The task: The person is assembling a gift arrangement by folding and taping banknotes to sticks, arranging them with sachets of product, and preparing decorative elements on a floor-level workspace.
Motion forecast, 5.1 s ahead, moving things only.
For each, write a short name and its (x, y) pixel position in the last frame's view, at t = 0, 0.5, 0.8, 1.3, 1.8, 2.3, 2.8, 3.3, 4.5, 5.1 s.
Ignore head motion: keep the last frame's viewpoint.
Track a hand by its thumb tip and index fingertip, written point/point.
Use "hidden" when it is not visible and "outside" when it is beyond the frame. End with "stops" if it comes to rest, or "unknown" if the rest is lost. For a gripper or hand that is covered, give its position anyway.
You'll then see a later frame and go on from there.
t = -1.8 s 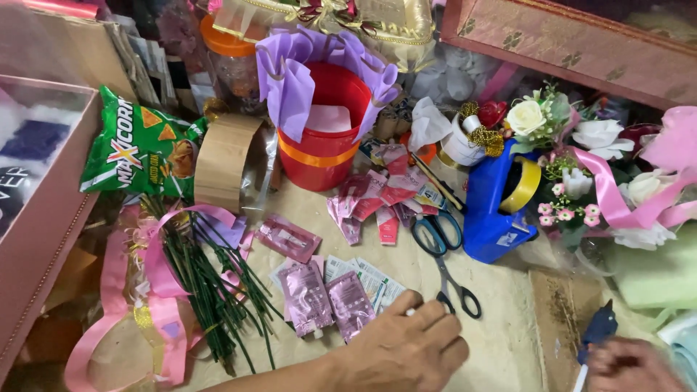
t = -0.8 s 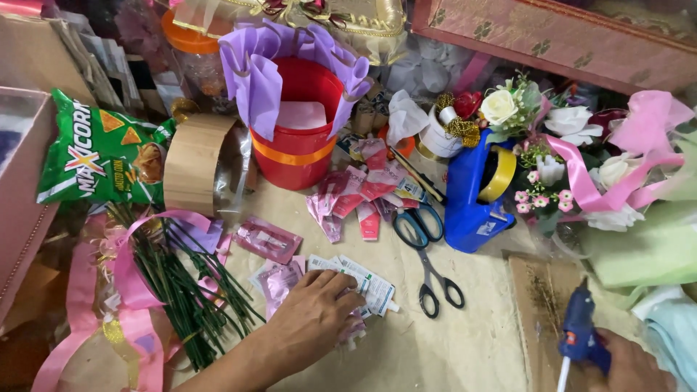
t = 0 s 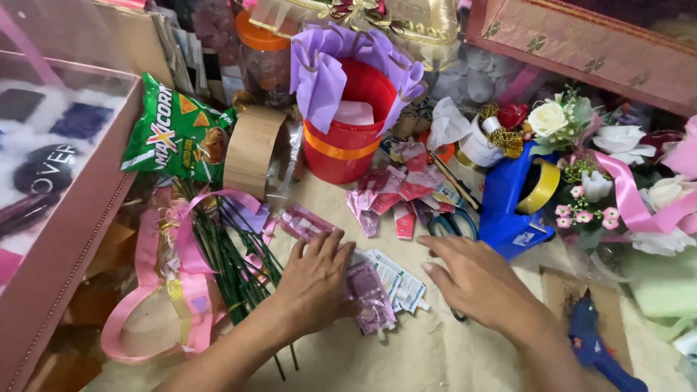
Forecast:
pink foil sachet: (306, 225) (306, 225) (306, 225) (366, 216) (368, 240) (369, 234) (366, 248) (372, 258) (377, 254) (373, 250)
left hand: (364, 306)/(352, 240) (376, 287)/(355, 226) (283, 259)/(314, 204) (360, 227)/(366, 231) (362, 221)/(364, 235) (361, 218)/(362, 231) (366, 225)/(364, 236) (372, 240)/(372, 242) (364, 242)/(377, 237) (369, 237)/(374, 237)
right hand: (426, 266)/(420, 243) (365, 260)/(366, 238) (366, 250)/(365, 251) (382, 207)/(367, 210) (375, 223)/(363, 229) (373, 220)/(365, 229) (375, 223)/(369, 234) (379, 233)/(376, 238) (394, 233)/(381, 233) (396, 227)/(375, 216)

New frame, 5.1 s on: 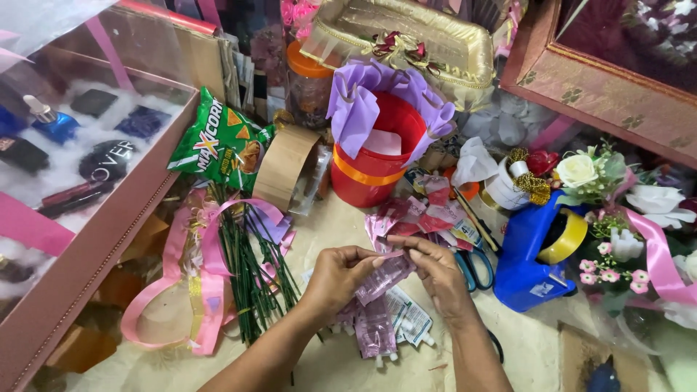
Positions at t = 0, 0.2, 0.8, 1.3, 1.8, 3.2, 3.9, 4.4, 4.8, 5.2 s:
pink foil sachet: (383, 275) (384, 278) (386, 278) (389, 278) (390, 279) (375, 272) (371, 278) (379, 275) (372, 269) (371, 269)
left hand: (382, 261)/(386, 262) (384, 264)/(388, 262) (383, 261)/(391, 260) (382, 254)/(392, 263) (378, 266)/(375, 282) (369, 243)/(375, 250) (368, 247)/(367, 258) (375, 245)/(378, 254) (365, 240)/(367, 246) (361, 237)/(365, 246)
right hand: (410, 255)/(390, 242) (407, 252)/(392, 262) (400, 251)/(397, 261) (405, 252)/(401, 258) (403, 249)/(401, 261) (387, 260)/(376, 252) (387, 263)/(375, 245) (392, 258)/(381, 242) (386, 265)/(378, 254) (387, 262)/(376, 272)

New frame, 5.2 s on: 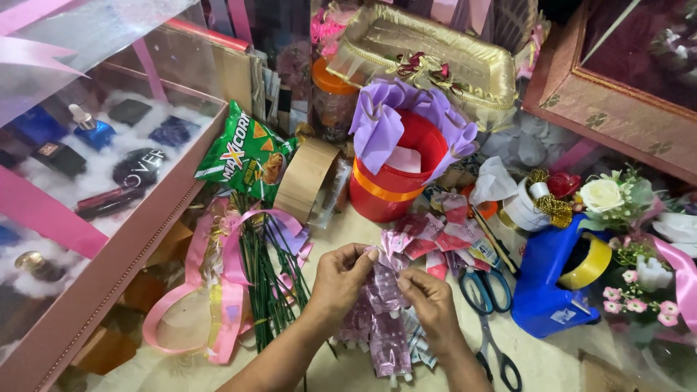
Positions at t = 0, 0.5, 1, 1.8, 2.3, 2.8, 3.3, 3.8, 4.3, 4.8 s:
pink foil sachet: (387, 283) (387, 291) (387, 297) (387, 290) (390, 285) (385, 289) (385, 305) (393, 303) (393, 303) (390, 291)
left hand: (379, 250)/(382, 260) (387, 259)/(388, 269) (390, 266)/(393, 274) (386, 257)/(384, 270) (391, 256)/(402, 267) (389, 265)/(393, 269) (397, 275)/(397, 287) (402, 282)/(396, 293) (401, 275)/(399, 283) (388, 260)/(390, 272)
right hand: (403, 277)/(391, 287) (396, 278)/(390, 291) (395, 274)/(394, 286) (400, 279)/(402, 292) (405, 271)/(407, 287) (400, 275)/(400, 288) (399, 277)/(401, 286) (410, 271)/(409, 286) (404, 276)/(410, 292) (400, 279)/(395, 282)

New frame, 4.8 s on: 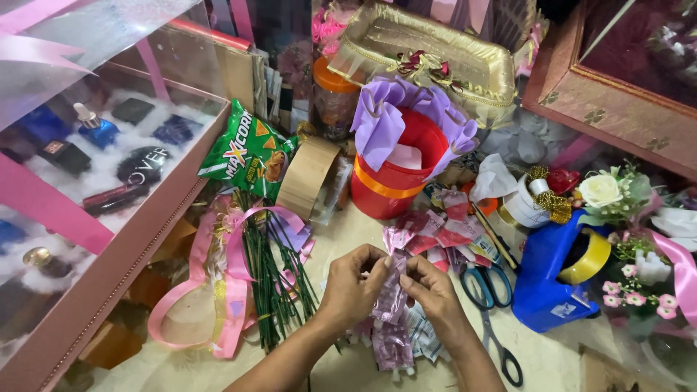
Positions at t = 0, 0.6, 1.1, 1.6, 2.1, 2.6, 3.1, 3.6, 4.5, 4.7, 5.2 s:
pink foil sachet: (391, 290) (388, 292) (386, 285) (389, 285) (390, 285) (391, 284) (390, 282) (390, 282) (397, 290) (392, 287) (406, 288)
piece of clear tape: hidden hidden hidden hidden hidden (572, 303) (566, 306) (565, 304) (559, 312) (521, 306) (441, 322)
left hand: (388, 259)/(390, 271) (396, 264)/(396, 265) (392, 261)/(390, 271) (394, 260)/(393, 273) (391, 262)/(392, 273) (393, 263)/(393, 274) (392, 262)/(392, 273) (392, 262)/(392, 273) (402, 276)/(403, 280) (408, 283)/(409, 277) (425, 315)/(426, 313)
right hand: (400, 277)/(396, 281) (395, 278)/(382, 273) (555, 275)/(555, 284) (586, 281)/(571, 289) (593, 287)/(586, 293) (578, 308)/(574, 307) (569, 306)/(567, 319) (569, 304)/(563, 327) (557, 320)/(556, 338) (522, 309)/(519, 332) (442, 320)/(468, 345)

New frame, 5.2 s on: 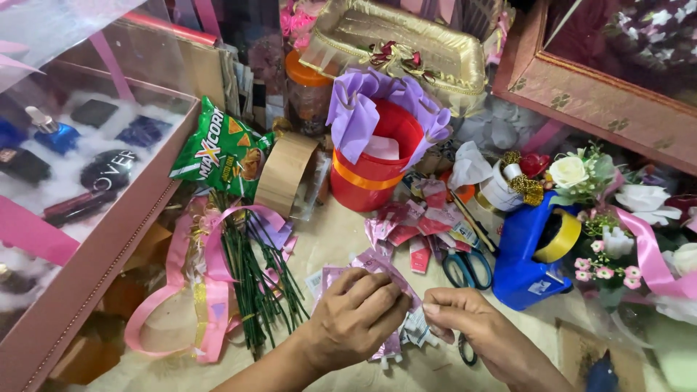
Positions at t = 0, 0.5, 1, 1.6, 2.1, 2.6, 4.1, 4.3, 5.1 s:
pink foil sachet: (387, 277) (386, 275) (384, 276) (387, 280) (370, 271) (371, 268) (385, 294) stops
piece of clear tape: (424, 307) (419, 305) (411, 300) (402, 279) (379, 270) (375, 264) hidden hidden hidden
left hand: (406, 301)/(407, 299) (405, 300)/(406, 299) (399, 298)/(400, 297) (389, 274)/(388, 278) (372, 269)/(375, 268) (372, 271)/(375, 261) (380, 269)/(378, 272) stops
right hand: (424, 305)/(449, 328) (418, 300)/(451, 321) (412, 302)/(443, 313) (406, 289)/(408, 301) (382, 274)/(393, 288) (377, 268)/(382, 284) (564, 260)/(564, 290) (562, 266)/(555, 273) (550, 290)/(545, 298)

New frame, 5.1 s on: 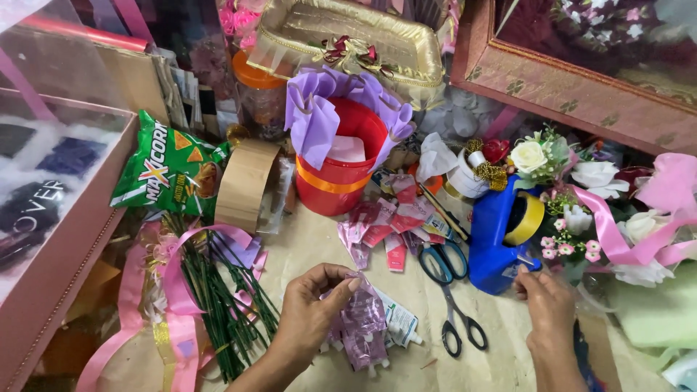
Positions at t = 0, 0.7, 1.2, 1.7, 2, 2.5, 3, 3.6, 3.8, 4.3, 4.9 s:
pink foil sachet: (363, 303) (362, 302) (365, 306) (363, 297) (361, 292) (355, 292) (353, 292) (344, 301) (342, 303) (348, 300) (353, 295)
piece of clear tape: (515, 270) (514, 270) (513, 269) (509, 279) (421, 285) (360, 280) (355, 277) (343, 279) (344, 275) (343, 273) (352, 271)
left hand: (359, 280)/(357, 281) (357, 279)/(356, 283) (360, 283)/(360, 285) (356, 278)/(357, 276) (355, 278)/(357, 270) (352, 276)/(356, 264) (348, 280)/(354, 262) (337, 270)/(338, 265) (339, 276)/(337, 269) (334, 271)/(332, 265) (353, 272)/(350, 273)
right hand: (520, 270)/(516, 279) (518, 268)/(515, 276) (520, 268)/(517, 295) (507, 282)/(510, 304) (423, 292)/(427, 317) (364, 283)/(378, 305) (360, 277)/(374, 298) (347, 290)/(353, 300) (352, 289)/(360, 292) (350, 286)/(374, 311) (357, 279)/(364, 292)

